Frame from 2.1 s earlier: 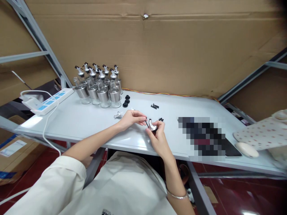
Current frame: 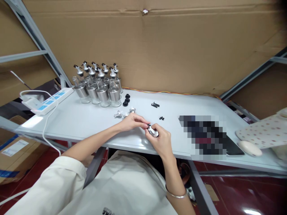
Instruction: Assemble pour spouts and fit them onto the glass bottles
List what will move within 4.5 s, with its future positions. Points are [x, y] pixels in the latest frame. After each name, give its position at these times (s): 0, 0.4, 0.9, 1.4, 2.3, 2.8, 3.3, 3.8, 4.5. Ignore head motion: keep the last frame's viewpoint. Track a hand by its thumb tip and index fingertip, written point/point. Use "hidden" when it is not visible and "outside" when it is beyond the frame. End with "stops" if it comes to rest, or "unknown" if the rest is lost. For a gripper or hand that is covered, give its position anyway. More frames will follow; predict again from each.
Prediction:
silver pour spout: [153, 131] [153, 132] [153, 126] [150, 123] [161, 120] [166, 102] [154, 106] [154, 108] [154, 109]
black spout lever: [149, 126] [149, 126] [149, 122] [146, 119] [162, 114] [174, 93] [156, 97] [155, 99] [154, 104]
glass bottle with steel sleeve: [115, 96] [115, 96] [115, 96] [115, 96] [146, 129] [147, 127] [147, 129] [146, 132] [146, 133]
left hand: [148, 128]/[150, 125] [148, 129]/[150, 126] [135, 108]/[138, 105] [114, 85]/[112, 81] [147, 112]/[151, 111] [158, 120]/[156, 108] [148, 98]/[161, 111] [151, 102]/[154, 111] [149, 108]/[153, 113]
right hand: [147, 129]/[152, 134] [146, 130]/[151, 134] [151, 127]/[151, 124] [149, 127]/[147, 130] [160, 125]/[158, 120] [166, 113]/[164, 102] [148, 115]/[149, 107] [150, 116]/[150, 107] [150, 116]/[148, 113]

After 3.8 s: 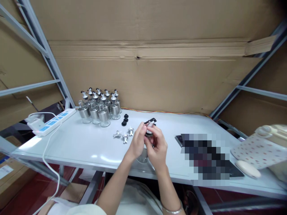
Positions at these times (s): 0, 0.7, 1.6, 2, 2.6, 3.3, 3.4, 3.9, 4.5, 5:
silver pour spout: [149, 130] [149, 130] [151, 131] [150, 131] [113, 98] [112, 103] stops
black spout lever: [150, 121] [149, 126] [151, 125] [150, 126] [112, 93] [112, 100] stops
glass bottle with steel sleeve: [143, 152] [144, 154] [146, 154] [146, 156] [114, 115] stops
silver pour spout: [131, 131] [131, 131] [131, 131] [131, 131] [131, 131] [131, 131] [131, 131] [131, 131] [142, 142] [145, 145]
left hand: [146, 124]/[150, 132] [145, 129]/[149, 134] [145, 127]/[154, 130] [153, 135]/[152, 128] [116, 103]/[112, 98] [114, 110]/[106, 100] [114, 114]/[111, 106] [131, 130]/[133, 129] [144, 143]/[141, 140] [144, 152]/[146, 144]
right hand: [146, 136]/[146, 129] [147, 136]/[144, 134] [149, 138]/[152, 131] [151, 138]/[151, 127] [155, 137]/[158, 128] [143, 144]/[142, 137] [139, 148]/[138, 141] [138, 150]/[136, 145] [146, 143]/[144, 138] [149, 143]/[147, 140]

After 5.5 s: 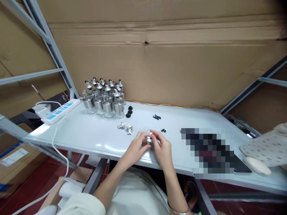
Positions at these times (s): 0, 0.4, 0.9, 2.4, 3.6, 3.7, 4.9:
small black spout cap: [162, 130] [162, 130] [163, 131] [157, 134] hidden hidden [155, 134]
left hand: [149, 146]/[151, 139] [147, 145]/[153, 139] [148, 145]/[152, 139] [151, 148]/[158, 141] [148, 146]/[154, 140] [147, 146]/[153, 139] [149, 147]/[156, 143]
right hand: [153, 136]/[149, 132] [153, 135]/[150, 132] [165, 137]/[166, 130] [159, 136]/[158, 133] [161, 143]/[157, 145] [159, 141]/[157, 143] [155, 136]/[156, 135]

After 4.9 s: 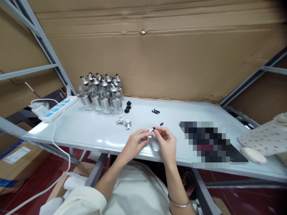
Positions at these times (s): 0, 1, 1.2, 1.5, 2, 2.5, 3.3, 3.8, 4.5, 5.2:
silver pour spout: [151, 132] [151, 133] [151, 133] [147, 128] [151, 128] [150, 129] [156, 128] [155, 129] [152, 129] [151, 132]
small black spout cap: [154, 128] [154, 127] [154, 127] [150, 122] [156, 124] [156, 125] [163, 126] [163, 130] hidden hidden
black rubber stopper: [127, 110] [127, 110] [127, 110] [127, 110] hidden hidden [147, 129] [145, 131] [146, 132] [148, 133]
left hand: [148, 141]/[154, 137] [148, 142]/[152, 136] [148, 142]/[153, 136] [146, 135]/[149, 130] [128, 117]/[132, 112] [127, 108]/[131, 109] [143, 129]/[146, 127] [142, 131]/[144, 130] [147, 137]/[144, 132] [145, 137]/[145, 134]
right hand: [154, 130]/[155, 129] [149, 137]/[155, 129] [150, 137]/[155, 129] [149, 134]/[154, 125] [150, 133]/[154, 130] [149, 134]/[154, 133] [154, 131]/[161, 125] [152, 133]/[160, 129] [149, 134]/[152, 126] [145, 138]/[149, 129]

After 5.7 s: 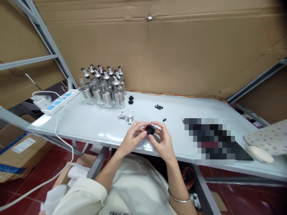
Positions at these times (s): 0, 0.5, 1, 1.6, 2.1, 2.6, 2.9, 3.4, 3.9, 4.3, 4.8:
silver pour spout: [153, 127] [153, 127] [153, 128] [152, 128] [149, 128] [149, 129] [149, 129] [150, 129] [151, 130] stops
black rubber stopper: [150, 130] [150, 128] [150, 130] [150, 131] [148, 131] [149, 133] [149, 133] [150, 133] [150, 133] [148, 134] [149, 136]
left hand: [147, 132]/[150, 124] [147, 132]/[149, 128] [148, 134]/[147, 122] [149, 136]/[149, 127] [149, 137]/[146, 129] [150, 138]/[146, 131] [149, 137]/[147, 132] [148, 135]/[148, 131] [148, 136]/[149, 131] [149, 138]/[146, 132] [148, 140]/[146, 133]
right hand: [148, 135]/[151, 124] [147, 133]/[152, 125] [148, 136]/[152, 127] [150, 135]/[150, 127] [149, 136]/[147, 129] [150, 137]/[148, 130] [150, 138]/[148, 131] [150, 137]/[149, 131] [150, 137]/[149, 131] [149, 139]/[149, 133] [149, 140]/[149, 134]

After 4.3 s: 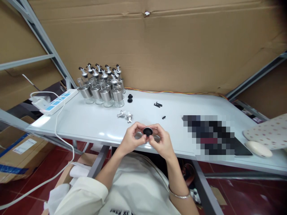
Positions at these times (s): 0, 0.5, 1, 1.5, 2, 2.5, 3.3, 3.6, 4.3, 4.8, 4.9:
silver pour spout: [148, 128] [148, 129] [148, 126] [150, 127] [155, 124] [153, 124] [154, 123] [153, 125] [150, 133] stops
small black spout cap: hidden hidden [145, 119] [147, 120] [152, 118] [151, 117] [154, 116] [152, 119] hidden hidden hidden
black rubber stopper: [148, 131] [148, 133] [149, 131] [151, 133] [156, 129] [154, 129] hidden hidden hidden hidden hidden
black spout lever: [157, 106] [157, 106] [157, 106] [157, 106] [157, 106] [157, 105] [145, 132] [143, 130] [144, 130] [146, 129] [147, 128]
left hand: [148, 136]/[145, 130] [147, 137]/[146, 131] [146, 134]/[149, 128] [133, 109]/[138, 106] [148, 103]/[152, 102] [153, 104]/[155, 104] [148, 128]/[148, 128] [145, 124]/[142, 125] [147, 126]/[140, 129] [146, 127]/[144, 129] [146, 127]/[145, 128]
right hand: [149, 136]/[148, 130] [148, 137]/[148, 131] [148, 134]/[149, 127] [151, 132]/[154, 129] [155, 128]/[155, 129] [153, 128]/[153, 128] [152, 126]/[155, 122] [151, 128]/[151, 122] [141, 133]/[146, 133] [143, 131]/[148, 133] [144, 130]/[149, 134]

